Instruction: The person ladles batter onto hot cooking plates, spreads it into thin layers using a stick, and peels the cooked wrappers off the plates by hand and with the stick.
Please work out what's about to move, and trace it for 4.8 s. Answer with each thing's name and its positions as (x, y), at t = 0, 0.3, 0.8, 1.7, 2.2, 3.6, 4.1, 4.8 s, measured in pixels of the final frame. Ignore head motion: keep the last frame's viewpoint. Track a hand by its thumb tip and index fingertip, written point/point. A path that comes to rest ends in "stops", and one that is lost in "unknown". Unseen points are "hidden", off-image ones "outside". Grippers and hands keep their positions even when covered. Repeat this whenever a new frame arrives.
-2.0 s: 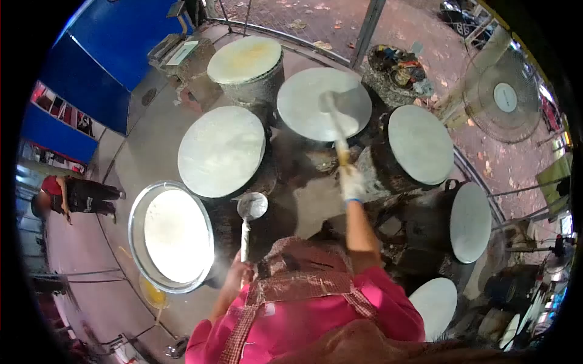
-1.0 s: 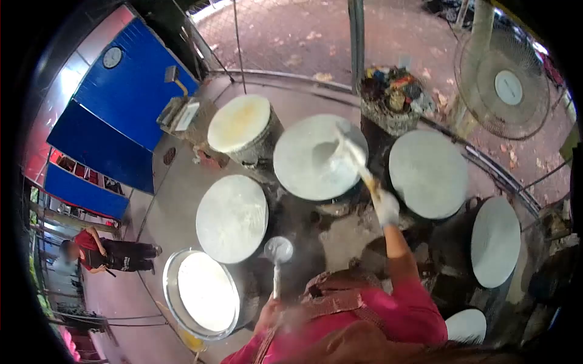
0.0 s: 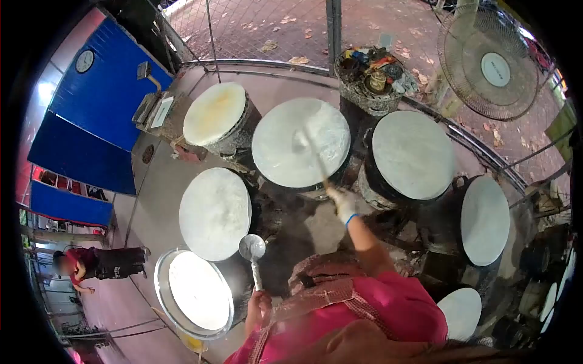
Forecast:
metal ladle: (254, 262) (249, 262) (252, 191) (269, 220) (351, 265) outside (356, 356) outside
flat wooden spreading stick: (318, 159) (346, 125) (323, 149) (319, 191) (453, 273) outside outside outside
left hand: (260, 292)/(260, 295) (254, 286)/(254, 293) (261, 210)/(256, 219) (260, 256)/(269, 248) (334, 272)/(341, 279) outside (342, 353)/(346, 361) outside
right hand: (330, 191)/(331, 188) (354, 148)/(357, 148) (357, 176)/(359, 172) (342, 224)/(352, 225) (432, 308)/(432, 307) outside outside outside

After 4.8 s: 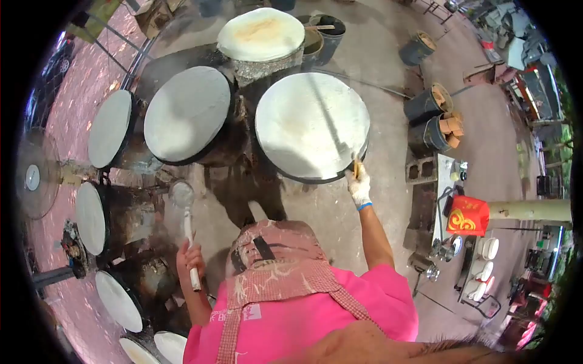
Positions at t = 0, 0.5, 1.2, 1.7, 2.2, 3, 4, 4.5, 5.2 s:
metal ladle: (187, 218) (177, 231) (168, 232) (162, 240) (171, 246) outside outside outside (259, 250)
flat wooden spreading stick: (353, 153) (283, 176) outside outside (317, 22) (206, 335) outside outside (318, 205)
thin round wrapper: (312, 126) (310, 124) (345, 20) (288, 9) (262, 37) hidden hidden hidden (262, 34)
left hand: (185, 240)/(193, 231) (177, 248)/(185, 238) (174, 247)/(176, 238) (170, 254)/(170, 245) (175, 255)/(177, 247) outside outside outside (261, 264)/(264, 269)
right hand: (348, 172)/(354, 158) (344, 158)/(337, 149) outside outside (297, 41)/(297, 46) (202, 306)/(193, 301) outside (262, 362)/(258, 357) (370, 222)/(372, 217)

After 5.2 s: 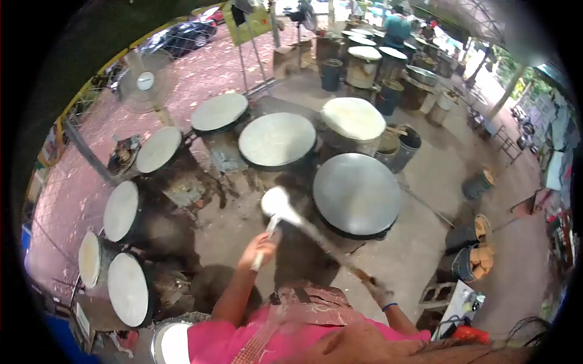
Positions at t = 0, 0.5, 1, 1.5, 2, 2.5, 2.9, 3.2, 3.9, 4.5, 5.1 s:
metal ladle: (273, 221) (361, 180) (350, 133) (295, 192) (287, 198) (265, 224) (258, 232) (256, 235) (262, 235) (236, 239) (214, 233)
flat wooden spreading stick: (330, 248) (384, 211) (391, 201) (356, 181) (385, 187) (361, 186) (360, 190) (365, 170) (359, 207) (386, 260) (343, 225)
left hand: (266, 234)/(266, 237) (359, 192)/(358, 181) (341, 157)/(340, 137) (276, 217)/(281, 202) (273, 224)/(275, 207) (260, 251)/(257, 240) (256, 259)/(251, 244) (260, 261)/(254, 245) (273, 262)/(260, 246) (232, 267)/(228, 251) (207, 261)/(207, 245)
right hand: (364, 284)/(369, 283) (381, 248)/(386, 244) (378, 230)/(380, 229) (354, 211)/(354, 212) (383, 217)/(381, 216) (378, 213)/(376, 217) (383, 214)/(383, 219) (389, 193)/(389, 198) (398, 218)/(399, 221) (402, 291)/(399, 288) (324, 261)/(329, 259)

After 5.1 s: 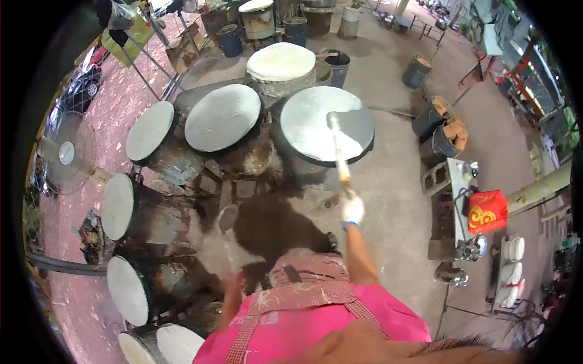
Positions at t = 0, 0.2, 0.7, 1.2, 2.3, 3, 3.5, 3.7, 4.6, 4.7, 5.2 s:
metal ladle: (226, 241) (223, 235) (242, 223) (270, 207) (247, 212) (294, 131) (273, 159) (228, 171) (162, 257) (158, 256) (156, 270)
flat wooden spreading stick: (340, 155) (329, 158) (361, 139) (353, 141) (366, 118) (378, 140) (308, 145) (265, 149) (138, 169) (141, 176) (125, 230)
left hand: (240, 272)/(227, 258) (236, 269)/(237, 262) (245, 259)/(247, 267) (263, 237)/(262, 247) (247, 237)/(244, 245) (302, 149)/(297, 145) (271, 173)/(273, 176) (231, 188)/(230, 196) (173, 262)/(175, 263) (168, 260)/(168, 255) (165, 273)/(167, 277)
right hand: (343, 196)/(345, 193) (343, 195)/(345, 191) (369, 171)/(369, 172) (364, 169)/(366, 170) (377, 151)/(375, 152) (384, 180)/(388, 178) (337, 186)/(342, 174) (296, 182)/(302, 176) (156, 161)/(162, 155) (162, 163)/(166, 157) (132, 196)/(125, 194)

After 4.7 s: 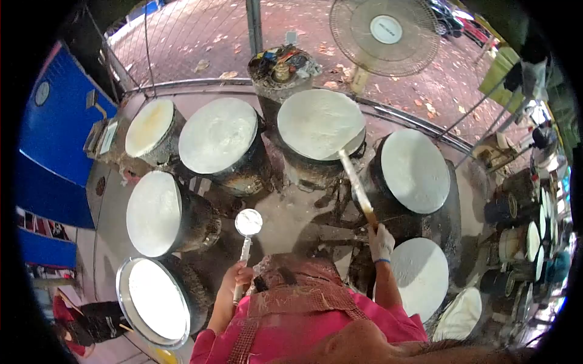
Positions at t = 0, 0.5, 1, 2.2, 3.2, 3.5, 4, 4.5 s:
metal ladle: (247, 242) (230, 232) (231, 246) (193, 280) (156, 312) (183, 323) (96, 343) (76, 338)
flat wooden spreading stick: (357, 187) (285, 160) (287, 105) (128, 64) (133, 241) (154, 297) (109, 305) (87, 297)
thin round wrapper: (321, 124) (321, 125) (315, 116) (133, 112) (150, 128) stops
left hand: (242, 262)/(247, 262) (227, 248)/(221, 258) (236, 260)/(238, 269) (202, 286)/(210, 291) (169, 317)/(168, 316) (185, 323)/(185, 323) (102, 346)/(110, 355) (92, 350)/(89, 345)
right hand: (370, 229)/(378, 232) (330, 175)/(333, 163) (333, 106)/(334, 102) (131, 77)/(133, 76) (138, 219)/(138, 213) (156, 283)/(157, 274) (127, 299)/(126, 291) (110, 294)/(112, 290)

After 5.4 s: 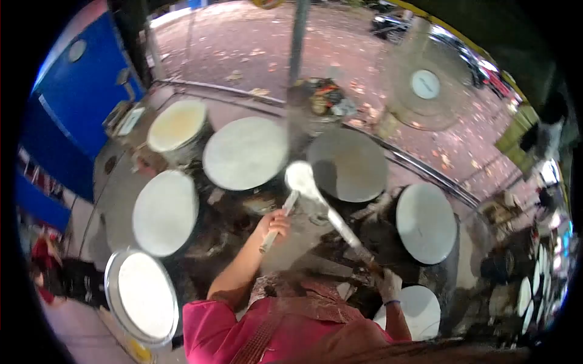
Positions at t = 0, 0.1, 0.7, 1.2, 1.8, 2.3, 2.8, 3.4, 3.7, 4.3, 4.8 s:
metal ladle: (291, 198) (319, 169) (352, 140) (303, 157) (288, 171) (288, 186) (273, 211) (265, 218) (271, 216) (248, 228) (226, 232)
flat wooden spreading stick: (344, 229) (385, 213) (389, 163) (377, 163) (350, 153) (378, 154) (352, 157) (365, 163) (343, 179) (374, 209) (338, 207)
left hand: (281, 211)/(285, 215) (310, 183)/(306, 189) (334, 156)/(342, 142) (289, 180)/(290, 165) (282, 196)/(278, 182) (287, 215)/(282, 200) (272, 235)/(270, 226) (269, 242)/(266, 233) (280, 239)/(275, 229) (247, 259)/(247, 247) (217, 268)/(217, 248)
right hand: (378, 274)/(381, 273) (395, 258)/(400, 259) (381, 201)/(380, 199) (377, 186)/(379, 186) (364, 186)/(362, 185) (384, 173)/(381, 174) (373, 181)/(372, 180) (382, 173)/(379, 172) (380, 185)/(378, 186) (403, 230)/(406, 234) (336, 237)/(338, 237)

